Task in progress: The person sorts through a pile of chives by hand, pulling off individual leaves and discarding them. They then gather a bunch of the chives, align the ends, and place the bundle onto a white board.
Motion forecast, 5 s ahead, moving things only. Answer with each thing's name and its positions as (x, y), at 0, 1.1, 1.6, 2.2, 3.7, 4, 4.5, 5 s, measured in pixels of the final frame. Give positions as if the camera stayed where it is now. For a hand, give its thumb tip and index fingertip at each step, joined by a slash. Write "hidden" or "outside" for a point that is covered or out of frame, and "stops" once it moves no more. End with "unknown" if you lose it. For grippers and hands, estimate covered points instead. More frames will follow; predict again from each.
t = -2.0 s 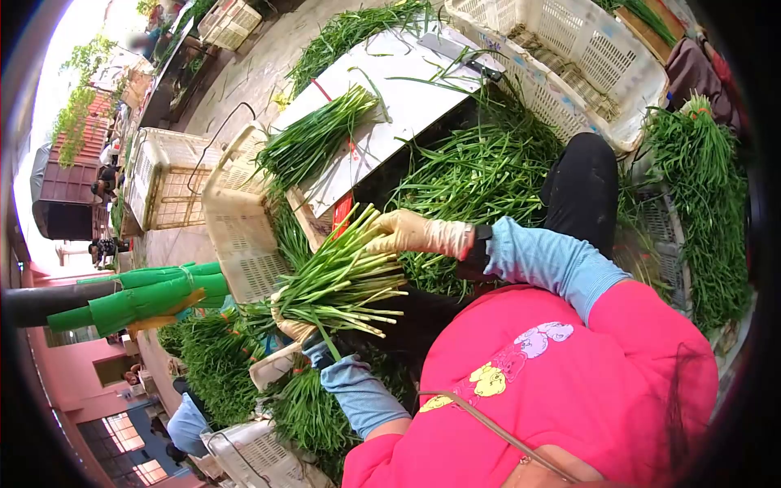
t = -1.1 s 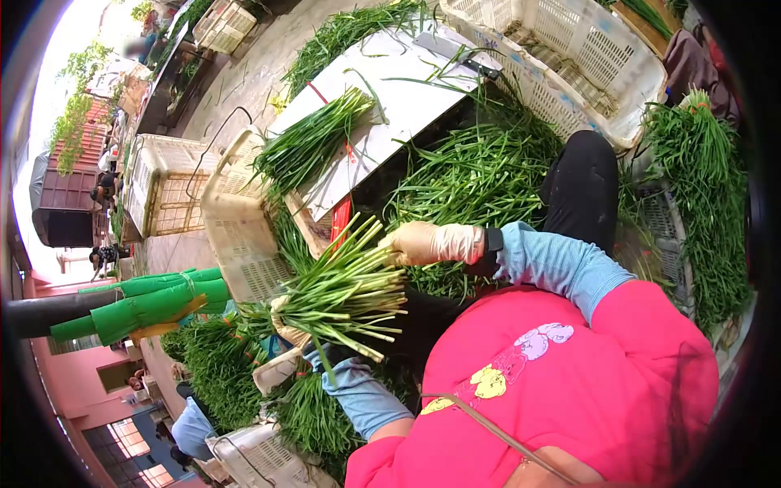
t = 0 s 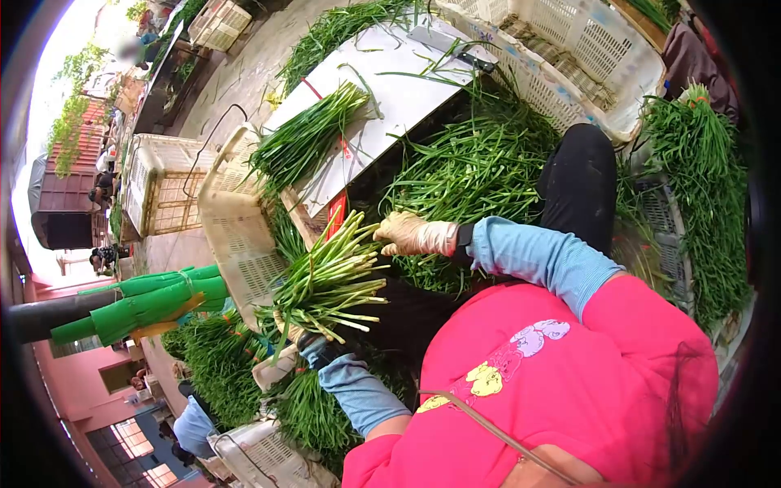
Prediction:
right hand: (386, 252)/(379, 239) (394, 241)/(400, 239) (425, 211)/(423, 203) (409, 221)/(410, 215) (386, 222)/(393, 214) (359, 313)/(350, 297) (410, 264)/(411, 260) (359, 301)/(352, 289)

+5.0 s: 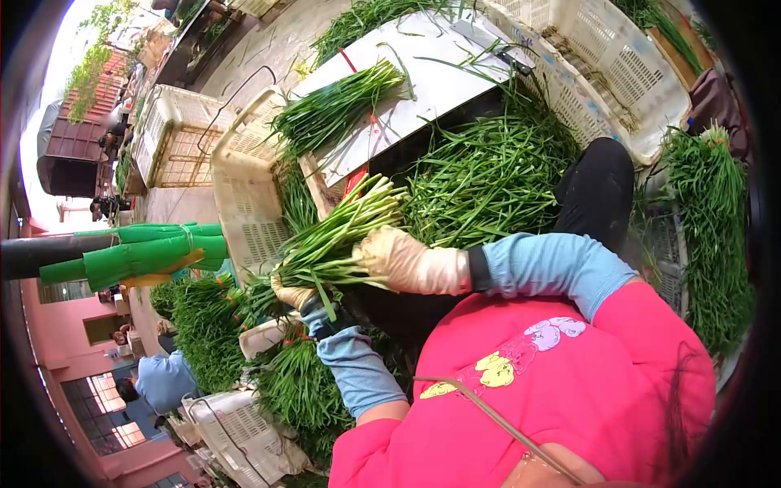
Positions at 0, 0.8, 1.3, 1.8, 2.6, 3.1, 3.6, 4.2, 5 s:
bunch of green chives: (330, 246) (326, 246) (329, 246) (327, 243) (326, 249) (332, 249) (332, 250) (332, 253) (332, 270)
left hand: (273, 271)/(279, 255) (276, 273)/(283, 255) (276, 274)/(283, 255) (276, 273)/(285, 254) (276, 276)/(283, 258) (273, 271)/(287, 252) (272, 269)/(283, 255) (272, 270)/(281, 260) (267, 278)/(270, 277)
right hand: (373, 272)/(369, 258) (369, 254)/(369, 246) (407, 258)/(410, 254) (380, 239)/(376, 230) (370, 222)/(375, 216) (432, 186)/(439, 180) (408, 221)/(410, 213) (407, 213)/(412, 207) (413, 220)/(425, 215)

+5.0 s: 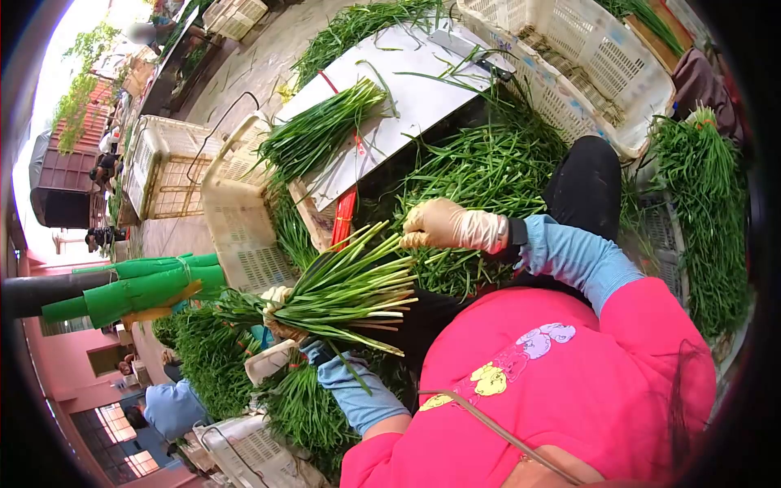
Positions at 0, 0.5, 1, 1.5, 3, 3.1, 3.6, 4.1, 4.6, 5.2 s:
bunch of green chives: (330, 296) (329, 299) (329, 300) (325, 298) (315, 312) (315, 311) (313, 310) (314, 310) (313, 307) (319, 302)
single chive leaf: hidden (339, 240) (322, 243) (325, 253) (344, 247) (345, 252) (335, 257) (333, 239) (332, 235) hidden
left hand: (267, 310)/(270, 308) (268, 309)/(267, 306) (266, 308)/(267, 303) (268, 307)/(266, 286) (272, 321)/(265, 307) (272, 321)/(265, 307) (275, 319)/(265, 307) (268, 322)/(266, 308) (271, 317)/(266, 304) (270, 307)/(276, 295)
right hand: (404, 242)/(416, 236) (376, 238)/(370, 225) (354, 253)/(351, 253) (372, 257)/(366, 248) (368, 290)/(369, 284) (368, 291)/(369, 285) (363, 289)/(361, 272) (343, 278)/(352, 275) (340, 269)/(347, 273) (335, 252)/(336, 245)

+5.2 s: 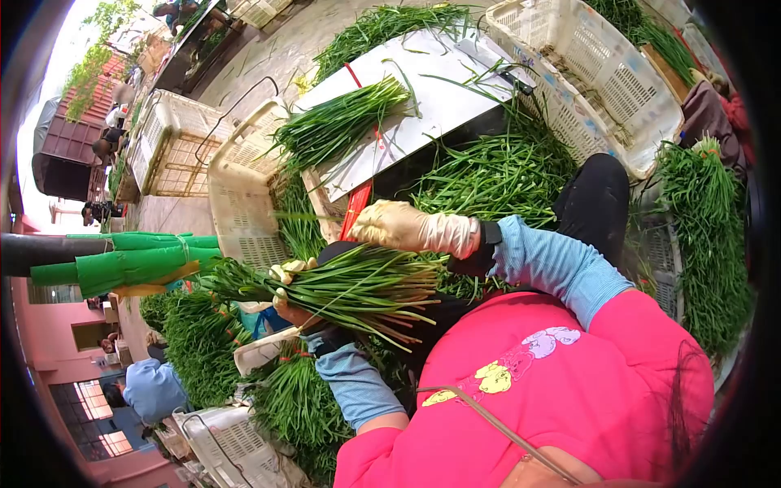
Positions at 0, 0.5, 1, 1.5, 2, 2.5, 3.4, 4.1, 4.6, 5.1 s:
bunch of green chives: (332, 289) (336, 271) (360, 94) outside (437, 2) (465, 13) (524, 14) (521, 27) (485, 33) (462, 77)
left hand: (280, 290)/(287, 278) (299, 255)/(299, 243) (422, 112)/(418, 93) (473, 4)/outside (475, 29)/(456, 16) (462, 37)/(422, 16) (472, 113)/(468, 114) (484, 107)/(447, 81) (506, 103)/(507, 95) (482, 114)/(487, 115)
right hand: (356, 238)/(355, 232) (368, 297)/(338, 234) (409, 178)/(400, 114) (446, 57)/(441, 23) (442, 37)/(438, 16) (453, 34)/(450, 24) (524, 4)/(517, 5) (524, 17)/(512, 22) (482, 27)/(472, 31) (484, 92)/(480, 101)

